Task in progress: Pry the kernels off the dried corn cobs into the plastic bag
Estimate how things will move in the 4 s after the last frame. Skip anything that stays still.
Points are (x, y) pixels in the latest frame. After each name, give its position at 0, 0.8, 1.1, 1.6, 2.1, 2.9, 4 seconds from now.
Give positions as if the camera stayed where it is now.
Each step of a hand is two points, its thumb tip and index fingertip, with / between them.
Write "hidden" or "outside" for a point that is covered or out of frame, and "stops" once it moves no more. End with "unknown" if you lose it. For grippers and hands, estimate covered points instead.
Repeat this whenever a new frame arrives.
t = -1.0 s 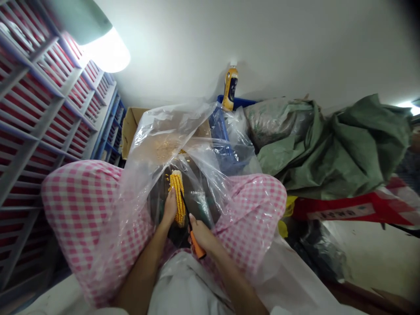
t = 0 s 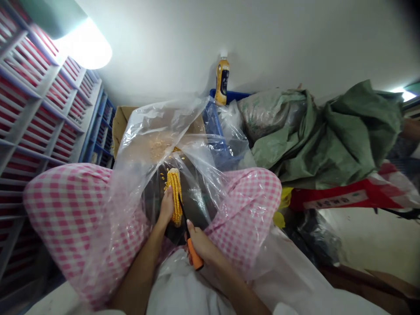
orange-handled prying tool: (188, 235) (189, 239) (193, 242) (189, 238) (191, 242) (189, 229) (194, 225)
right hand: (189, 222)/(184, 240) (188, 228)/(183, 242) (187, 234)/(187, 242) (184, 231)/(187, 236) (185, 235)/(183, 246) (184, 226)/(185, 235) (190, 223)/(196, 226)

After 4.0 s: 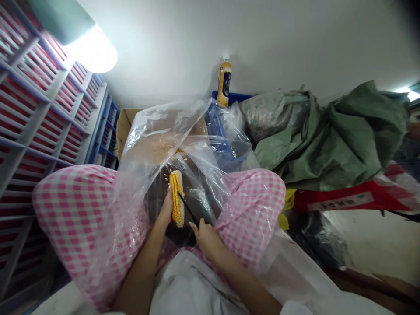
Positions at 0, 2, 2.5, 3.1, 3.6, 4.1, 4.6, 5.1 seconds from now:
orange-handled prying tool: (197, 226) (200, 204) (194, 214) (194, 213) (194, 211) (196, 213) (192, 210) (190, 213)
right hand: (193, 223)/(199, 227) (195, 201)/(198, 209) (193, 209)/(190, 222) (192, 207)/(190, 220) (192, 206)/(190, 219) (193, 205)/(191, 218) (191, 204)/(189, 217) (191, 201)/(185, 218)

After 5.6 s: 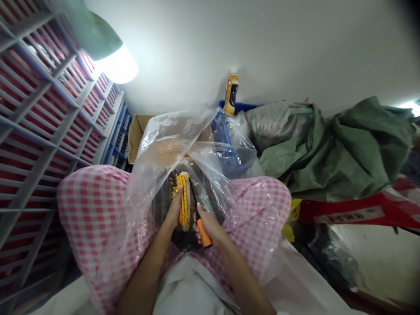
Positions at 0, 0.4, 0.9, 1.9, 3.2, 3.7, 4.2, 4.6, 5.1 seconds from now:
orange-handled prying tool: (198, 217) (198, 213) (199, 203) (198, 215) (205, 175) (206, 175) (199, 178) (205, 198) (216, 203)
left hand: (181, 187)/(190, 198) (183, 187)/(190, 194) (189, 191)/(192, 195) (185, 187)/(191, 193) (186, 189)/(194, 201) (184, 188)/(192, 200) (181, 187)/(192, 197) (184, 187)/(191, 195) (186, 187)/(187, 191)
right hand: (198, 203)/(192, 219) (197, 204)/(195, 218) (197, 197)/(196, 207) (197, 206)/(193, 216) (194, 175)/(198, 176) (200, 173)/(196, 177) (194, 178)/(197, 175) (201, 194)/(198, 196) (211, 202)/(209, 200)

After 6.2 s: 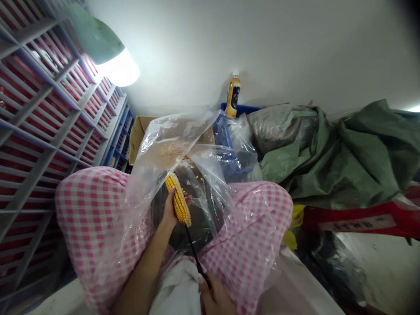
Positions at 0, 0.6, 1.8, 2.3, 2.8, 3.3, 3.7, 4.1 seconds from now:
orange-handled prying tool: (204, 277) (204, 274) (201, 273) (198, 274) (200, 269) (202, 266) stops
right hand: (200, 272)/(195, 279) (201, 274)/(195, 274) (199, 272)/(193, 279) (198, 264)/(191, 282) stops

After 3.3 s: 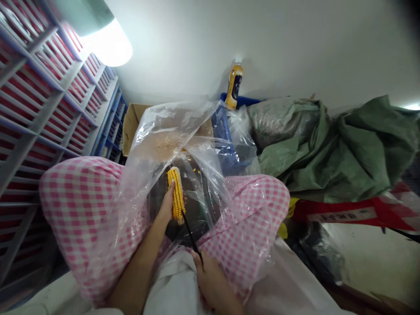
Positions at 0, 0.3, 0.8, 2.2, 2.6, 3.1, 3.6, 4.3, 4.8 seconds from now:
orange-handled prying tool: (199, 256) (198, 256) (199, 256) (194, 249) (193, 246) (191, 242) (189, 236) (188, 238) (189, 234)
right hand: (196, 253)/(190, 263) (196, 256)/(193, 262) (196, 254)/(190, 263) (192, 244)/(186, 257) (192, 242)/(186, 257) (189, 238)/(185, 250) (188, 235)/(184, 248) (187, 231)/(183, 243) (187, 225)/(183, 238)

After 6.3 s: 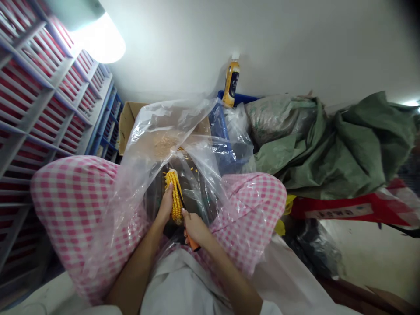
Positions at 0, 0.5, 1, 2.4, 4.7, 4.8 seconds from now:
orange-handled prying tool: (186, 219) (184, 217) (188, 212) (188, 205) (191, 211) (190, 217)
right hand: (184, 210)/(181, 225) (182, 208)/(179, 222) (186, 203)/(184, 216) (187, 196)/(185, 207) (190, 203)/(186, 216) (189, 208)/(185, 222)

